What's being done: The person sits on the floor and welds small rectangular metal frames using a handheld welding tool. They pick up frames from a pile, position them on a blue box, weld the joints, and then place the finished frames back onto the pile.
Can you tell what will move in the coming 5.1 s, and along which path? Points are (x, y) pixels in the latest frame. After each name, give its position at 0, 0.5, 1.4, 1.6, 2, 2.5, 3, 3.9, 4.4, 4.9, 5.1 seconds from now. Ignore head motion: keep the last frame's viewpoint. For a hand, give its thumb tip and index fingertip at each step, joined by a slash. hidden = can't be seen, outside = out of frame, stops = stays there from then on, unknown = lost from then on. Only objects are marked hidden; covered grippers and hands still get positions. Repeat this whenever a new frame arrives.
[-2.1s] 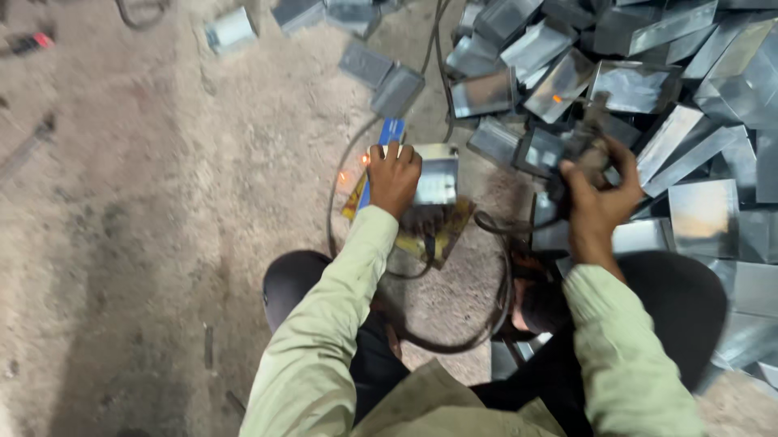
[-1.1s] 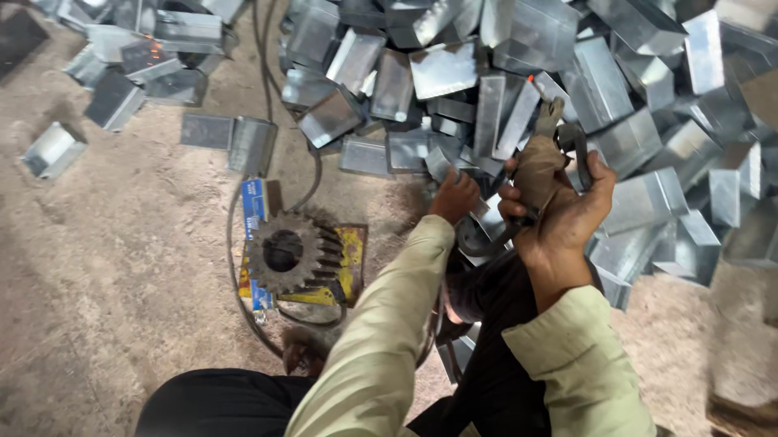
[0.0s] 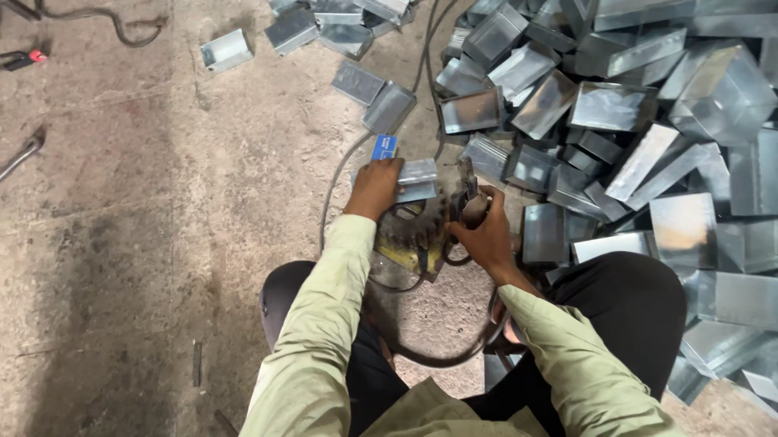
handheld welding electrode holder: (472, 204) (457, 188) (459, 187) (459, 187) (459, 190) (471, 168) (387, 180) (382, 180) (414, 165) (448, 150) (479, 146)
small rectangular metal frame: (404, 181) (391, 159) (391, 160) (392, 159) (386, 156) (388, 160) (388, 159) (374, 155) (373, 158) (372, 160) (382, 153)
left hand: (398, 190)/(399, 165) (404, 209)/(403, 187) (409, 213)/(407, 200) (406, 209)/(403, 202) (418, 208)/(411, 193) (421, 203)/(428, 182) (424, 209)/(428, 191) (416, 205)/(423, 192) (429, 209)/(434, 197) (407, 191)/(404, 178) (405, 171)/(403, 165)
right hand: (448, 225)/(480, 190) (442, 213)/(470, 168) (443, 211)/(469, 167) (444, 213)/(468, 167) (446, 213)/(465, 173) (446, 191)/(481, 154) (384, 208)/(389, 163) (378, 206)/(384, 166) (381, 196)/(387, 158) (427, 162)/(457, 126) (457, 160)/(492, 125)

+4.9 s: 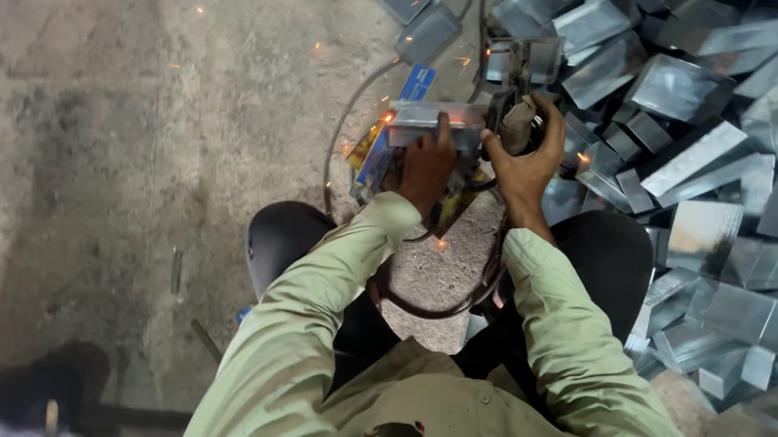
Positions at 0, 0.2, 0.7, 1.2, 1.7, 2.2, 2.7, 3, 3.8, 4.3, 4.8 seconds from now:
handheld welding electrode holder: (515, 119) (554, 121) (634, 140) (562, 142) (531, 147) (524, 137) (522, 139) (522, 135) (524, 124) (472, 126) (438, 141)
small rectangular metal frame: (435, 124) (440, 121) (449, 142) (448, 130) (445, 112) (456, 108) (454, 114) (454, 111) (454, 104) (461, 104) (470, 114)
left hand: (444, 153)/(442, 136) (447, 130)/(445, 122) (426, 142)/(434, 134) (444, 112)/(463, 106) (442, 101)/(452, 97) (456, 111)/(461, 91) (459, 156)/(461, 136) (464, 152)/(466, 132) (470, 153)/(473, 131) (466, 219)/(467, 206) (469, 204)/(468, 194)
right hand: (486, 129)/(534, 91) (523, 133)/(577, 98) (598, 152)/(660, 123) (529, 154)/(587, 124) (503, 166)/(551, 128) (495, 157)/(539, 116) (495, 153)/(538, 115) (497, 151)/(542, 112) (496, 146)/(535, 109) (458, 155)/(489, 113) (426, 167)/(447, 120)

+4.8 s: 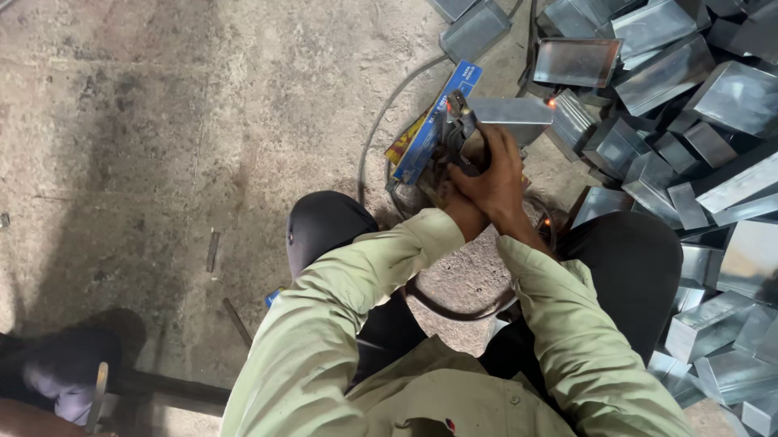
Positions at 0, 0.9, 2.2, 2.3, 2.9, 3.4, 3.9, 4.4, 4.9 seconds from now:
handheld welding electrode holder: (468, 143) (470, 135) (743, 171) (758, 186) outside outside (755, 205) (653, 173) (679, 184)
small rectangular metal frame: (501, 119) (504, 113) (496, 141) (509, 37) hidden hidden hidden hidden hidden
small rectangular metal frame: (598, 206) (598, 206) (598, 206) (598, 206) (615, 204) (628, 202) (629, 221) (585, 188) (625, 121)
left hand: (493, 208)/(493, 198) (493, 205)/(494, 200) (472, 142)/(495, 107) (472, 41)/outside (628, 215)/(647, 199) (613, 215)/(624, 204) (577, 196)/(585, 185) (572, 205)/(577, 198) (591, 147)/(605, 114)
right hand: (453, 168)/(479, 123) (450, 161)/(477, 116) (752, 178)/(764, 157) outside/(777, 173) outside outside/(759, 170) outside/(735, 188) (692, 170)/(645, 143) (723, 176)/(673, 163)

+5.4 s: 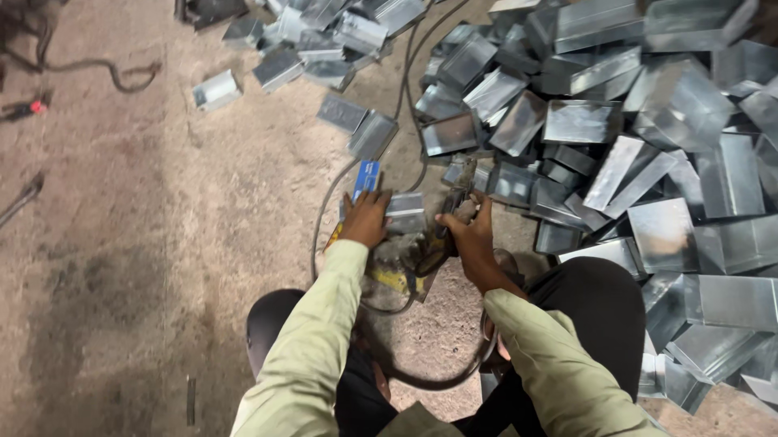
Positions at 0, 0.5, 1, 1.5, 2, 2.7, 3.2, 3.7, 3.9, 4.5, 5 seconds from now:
handheld welding electrode holder: (459, 204) (442, 204) (438, 200) (439, 193) (437, 196) (448, 189) (375, 209) (373, 206) (374, 206) (413, 187) (448, 169)
small rectangular metal frame: (395, 214) (380, 199) (383, 195) (382, 190) (381, 191) (390, 195) (416, 195) (421, 195) (424, 194) (404, 193) (380, 192)
left hand: (388, 223)/(389, 192) (400, 222)/(402, 205) (418, 240)/(416, 207) (420, 237)/(419, 207) (432, 234)/(422, 211) (421, 245)/(414, 236) (419, 278)/(424, 258) (424, 274)/(424, 258) (428, 272)/(426, 258) (432, 264)/(425, 258) (390, 198)/(392, 172)
right hand: (441, 216)/(466, 190) (425, 227)/(451, 184) (427, 222)/(448, 181) (428, 208)/(446, 184) (426, 212)/(444, 180) (422, 210)/(452, 178) (366, 235)/(383, 195) (360, 231)/(380, 193) (360, 229)/(380, 192) (370, 225)/(396, 185) (426, 174)/(462, 151)

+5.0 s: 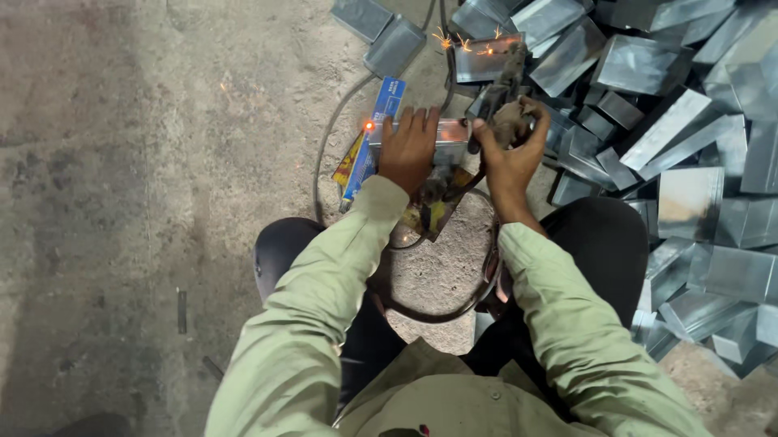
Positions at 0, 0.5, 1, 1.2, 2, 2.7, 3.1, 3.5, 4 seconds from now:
handheld welding electrode holder: (504, 118) (585, 124) (558, 147) (543, 146) (494, 143) (495, 145) (494, 142) (500, 142) (445, 132)
small rectangular metal frame: (419, 137) (440, 120) (439, 147) (450, 124) (440, 111) (436, 117) (436, 115) (441, 117) (435, 111)
left hand: (423, 143)/(432, 112) (439, 141)/(440, 131) (403, 128)/(410, 123) (416, 120)/(418, 116) (435, 152)/(432, 139) (439, 156)/(432, 155) (447, 159)/(442, 151) (441, 152)/(434, 148) (449, 176)/(449, 160)
right hand: (477, 121)/(525, 97) (550, 135)/(606, 113) (526, 154)/(576, 130) (510, 159)/(561, 131) (473, 164)/(506, 123) (474, 162)/(509, 124) (474, 163)/(504, 123) (475, 162)/(505, 131) (433, 157)/(453, 114)

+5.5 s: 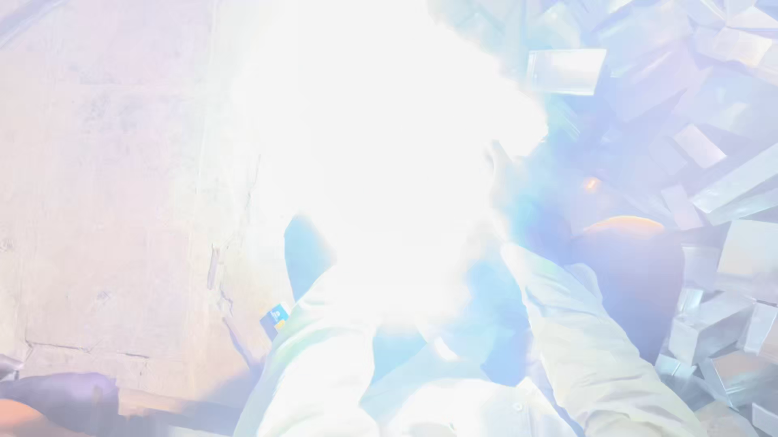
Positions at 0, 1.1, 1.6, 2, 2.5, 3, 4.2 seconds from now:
handheld welding electrode holder: hidden (713, 200) (763, 220) outside outside (777, 188) (555, 166)
small rectangular metal frame: hidden (489, 163) outside outside outside outside hidden
small rectangular metal frame: (733, 182) (733, 182) (733, 182) (733, 182) (729, 156) (652, 115) (487, 143)
left hand: (500, 203)/(498, 187) (487, 145)/(490, 145) outside (621, 149)/(644, 110) (724, 177)/(698, 151) (633, 143)/(631, 102) (513, 191)/(522, 159)
right hand: (452, 166)/(468, 131) (678, 200)/(731, 183) outside outside outside outside (529, 182)/(568, 145)

